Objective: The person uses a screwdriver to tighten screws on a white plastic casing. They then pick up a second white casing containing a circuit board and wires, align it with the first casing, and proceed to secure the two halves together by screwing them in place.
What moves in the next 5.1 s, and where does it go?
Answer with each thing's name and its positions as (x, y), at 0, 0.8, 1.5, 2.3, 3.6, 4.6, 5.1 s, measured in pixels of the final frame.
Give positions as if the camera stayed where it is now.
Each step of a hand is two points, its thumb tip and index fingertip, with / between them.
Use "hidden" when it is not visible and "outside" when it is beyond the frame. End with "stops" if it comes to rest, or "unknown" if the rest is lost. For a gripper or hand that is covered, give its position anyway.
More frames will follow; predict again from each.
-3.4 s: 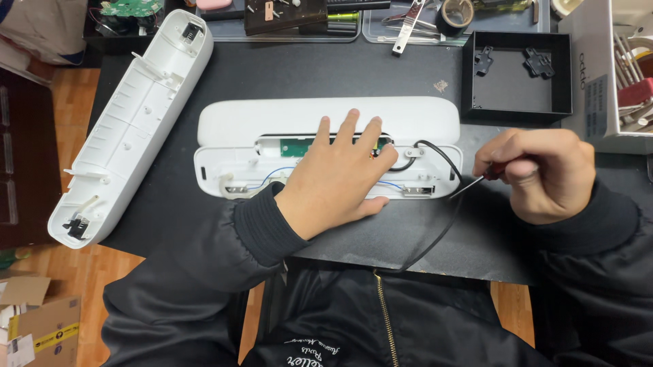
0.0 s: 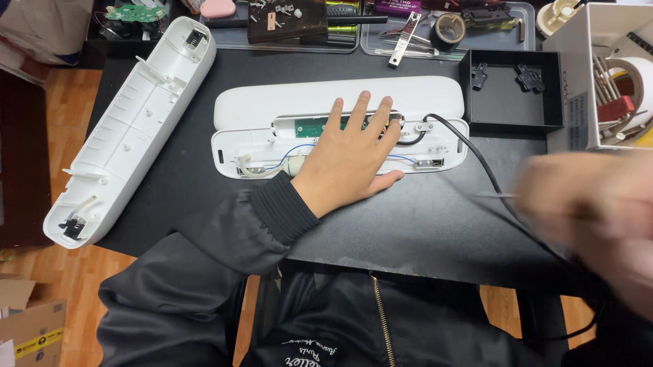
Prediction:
red-handled screwdriver: (536, 197) (494, 127) (485, 130) (484, 138) (500, 156) (455, 218) (495, 195)
black power cord: (507, 204) (467, 133) (459, 135) (461, 141) (462, 160) (444, 198) (445, 213)
left hand: (402, 175)/(391, 125) (395, 191)/(388, 141) (396, 189)/(411, 121) (395, 189)/(403, 109) (396, 185)/(399, 125) (400, 176)/(385, 138) (405, 174)/(388, 142)
right hand: (597, 224)/(567, 243) (461, 138)/(486, 142) (470, 140)/(466, 134) (472, 149)/(469, 145) (477, 167)/(465, 174) (444, 223)/(449, 182) (471, 207)/(461, 180)

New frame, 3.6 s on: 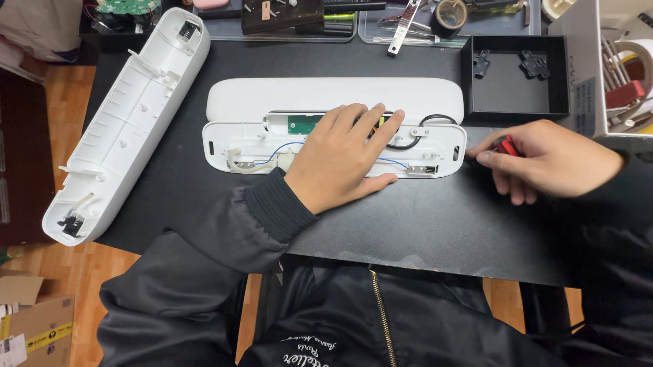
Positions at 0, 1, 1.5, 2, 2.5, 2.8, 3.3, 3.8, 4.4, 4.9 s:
red-handled screwdriver: (504, 147) (457, 211) (499, 186) (504, 128) (484, 161) (483, 159) (475, 171) (476, 169) (472, 162) (470, 171)
black power cord: (465, 151) (446, 191) (447, 207) stops
left hand: (397, 178)/(399, 115) (400, 168)/(384, 130) stops
right hand: (481, 158)/(468, 165) (447, 216)/(451, 174) (474, 200)/(463, 171) (503, 154)/(528, 107) (457, 187)/(497, 150) (455, 181)/(496, 146) (445, 189)/(481, 164) (448, 200)/(493, 160) (459, 163)/(491, 137) (452, 184)/(481, 168)

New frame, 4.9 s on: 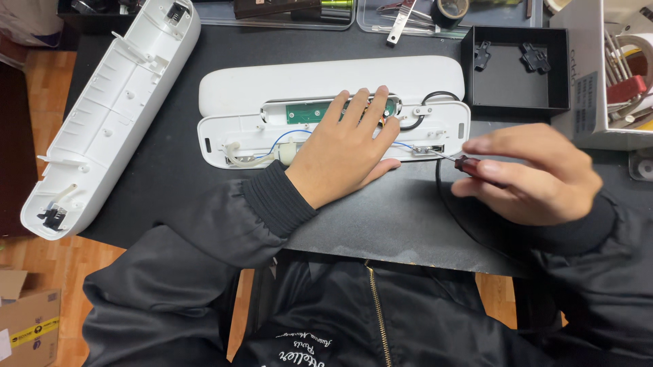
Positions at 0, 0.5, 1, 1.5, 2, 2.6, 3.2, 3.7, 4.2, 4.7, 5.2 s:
right hand: (450, 178)/(482, 162) (465, 164)/(485, 152) (456, 175)/(483, 170) (470, 164)/(484, 155) (453, 166)/(480, 163) (466, 162)/(504, 151) (463, 161)/(505, 159) (457, 164)/(502, 165) (460, 172)/(495, 170) stops

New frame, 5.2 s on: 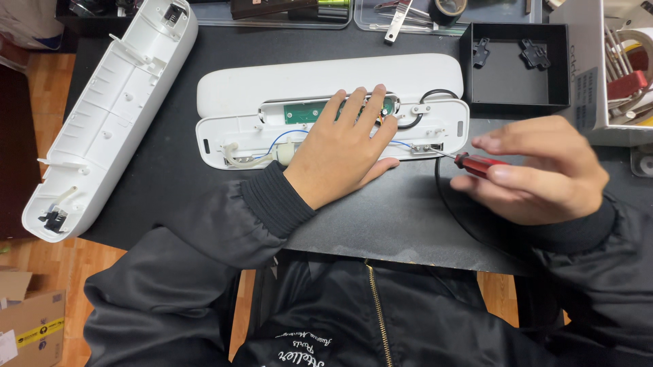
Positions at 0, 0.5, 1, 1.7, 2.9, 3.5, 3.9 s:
red-handled screwdriver: (472, 163) (473, 159) (474, 161) (507, 160) (487, 157) (499, 156) (499, 157)
left hand: (399, 162)/(384, 122) (398, 162)/(384, 122) (399, 162)/(385, 121) (397, 162)/(385, 121) (399, 163)/(390, 119) (405, 141)/(407, 150) (407, 141)/(416, 144)
right hand: (456, 174)/(495, 168) (456, 167)/(495, 163) (456, 167)/(493, 171) (442, 159)/(453, 159) (464, 140)/(467, 138) (476, 141)/(480, 143) (477, 142)/(480, 143)

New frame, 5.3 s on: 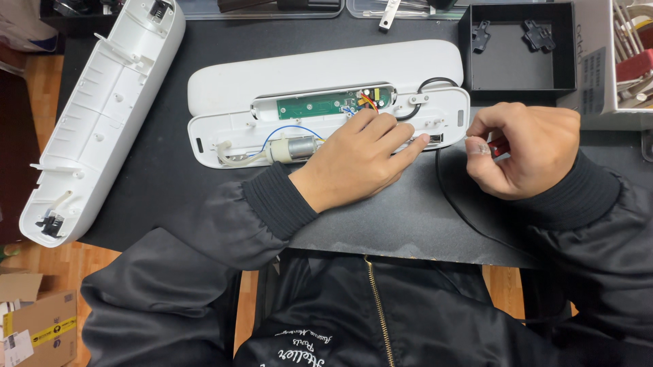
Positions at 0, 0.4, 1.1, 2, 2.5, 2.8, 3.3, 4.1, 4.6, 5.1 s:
red-handled screwdriver: (499, 147) (497, 146) (483, 146) (481, 146) (476, 148) (474, 149) (465, 155) (594, 79) (599, 55) (603, 35)
white casing with circuit board and wires: (328, 104) (328, 104) (328, 104) (328, 104) (328, 104) (328, 104) (327, 106) (329, 117) stops
left hand: (410, 147)/(423, 139) (405, 140)/(419, 138) (402, 126)/(409, 134) (398, 124)/(391, 147) (398, 125)/(390, 147) (398, 125)/(392, 143) (376, 128)/(348, 72) (372, 161)/(347, 90) stops
right hand: (475, 131)/(478, 132) (471, 131)/(475, 132) (448, 131)/(440, 130) (441, 136)/(433, 138) (441, 143)/(431, 141) (439, 142)/(433, 141) (435, 152)/(435, 150) (558, 50)/(562, 58) (567, 59)/(568, 77) (566, 58)/(564, 73)

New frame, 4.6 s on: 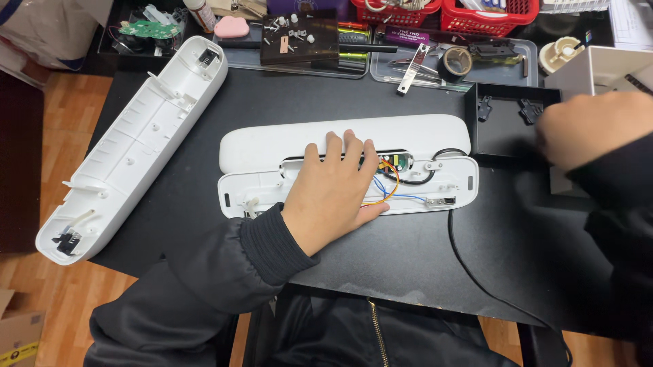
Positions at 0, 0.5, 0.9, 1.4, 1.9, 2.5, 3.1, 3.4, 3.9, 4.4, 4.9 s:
red-handled screwdriver: (585, 136) (586, 119) (563, 147) (515, 203) (498, 201) (490, 208) (489, 217) (490, 218) (490, 218) (479, 222) (470, 238)
left hand: (388, 207)/(367, 144) (388, 208)/(367, 144) (389, 207)/(367, 144) (397, 203)/(388, 146) (404, 187)/(418, 183) (406, 194)/(411, 193) (403, 193)/(412, 193) stops
right hand: (557, 134)/(558, 148) (556, 134)/(555, 146) (567, 95)/(560, 93) (529, 232)/(520, 219) (508, 207)/(500, 185) (487, 218)/(491, 206) (481, 231)/(490, 214) (482, 233)/(492, 215) (482, 232)/(492, 216) (465, 243)/(475, 226) (488, 261)/(458, 247)

